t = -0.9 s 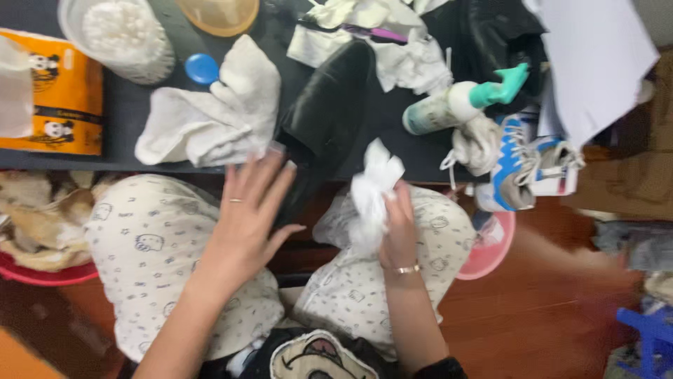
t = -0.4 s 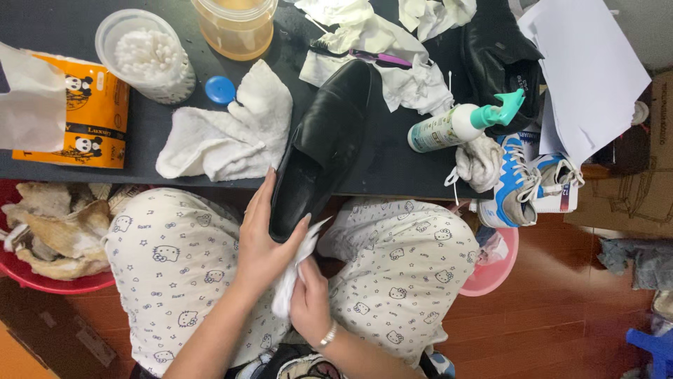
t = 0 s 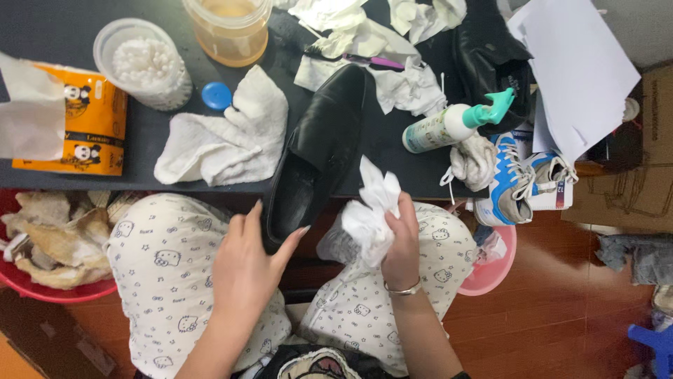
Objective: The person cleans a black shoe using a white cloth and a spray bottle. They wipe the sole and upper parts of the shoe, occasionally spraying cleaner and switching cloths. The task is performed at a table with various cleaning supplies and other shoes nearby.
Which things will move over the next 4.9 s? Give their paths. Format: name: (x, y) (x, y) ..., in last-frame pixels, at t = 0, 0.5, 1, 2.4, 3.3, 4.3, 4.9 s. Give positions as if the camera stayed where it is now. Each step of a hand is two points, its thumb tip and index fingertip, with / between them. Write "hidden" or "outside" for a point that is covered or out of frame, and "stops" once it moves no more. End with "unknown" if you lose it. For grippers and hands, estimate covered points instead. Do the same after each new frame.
black leather loafer: (317, 153) (314, 150) (319, 153) (326, 154) (324, 156) (328, 186) (336, 188)
white wiping tissue: (370, 214) (237, 206) (248, 197) (258, 178) (271, 158) (328, 100) (324, 135)
left hand: (299, 233)/(256, 198) (229, 202)/(228, 185) (241, 204)/(249, 181) (255, 165)/(249, 162) (278, 171)/(257, 142) (343, 93)/(349, 89) (306, 160)/(323, 128)
right hand: (385, 219)/(373, 199) (308, 179)/(337, 130) (353, 191)/(367, 147) (275, 274)/(297, 240) (323, 242)/(335, 240) (342, 250)/(346, 260) (340, 249)/(343, 257)

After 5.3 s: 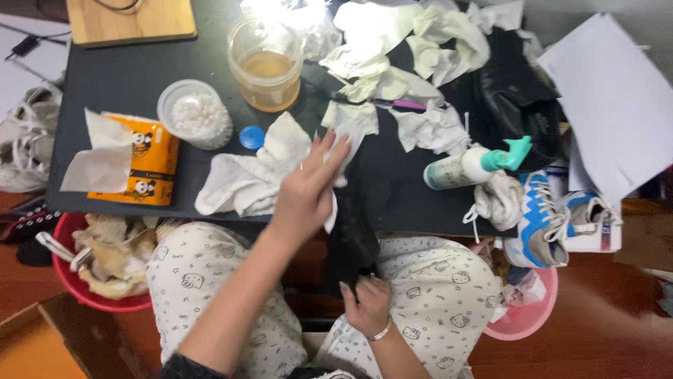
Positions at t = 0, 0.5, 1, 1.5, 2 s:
black leather loafer: (352, 218) (361, 218) (351, 219) (353, 211) (366, 159)
white wiping tissue: (342, 153) (344, 173) (330, 182) (323, 186) (296, 187)
left hand: (328, 171)/(343, 143) (334, 199)/(348, 165) (323, 200)/(338, 169) (314, 217)/(331, 187) (280, 171)/(285, 147)
right hand: (344, 280)/(354, 292) (354, 278)/(355, 286) (341, 279)/(349, 291) (353, 279)/(358, 286) (358, 220)/(365, 228)

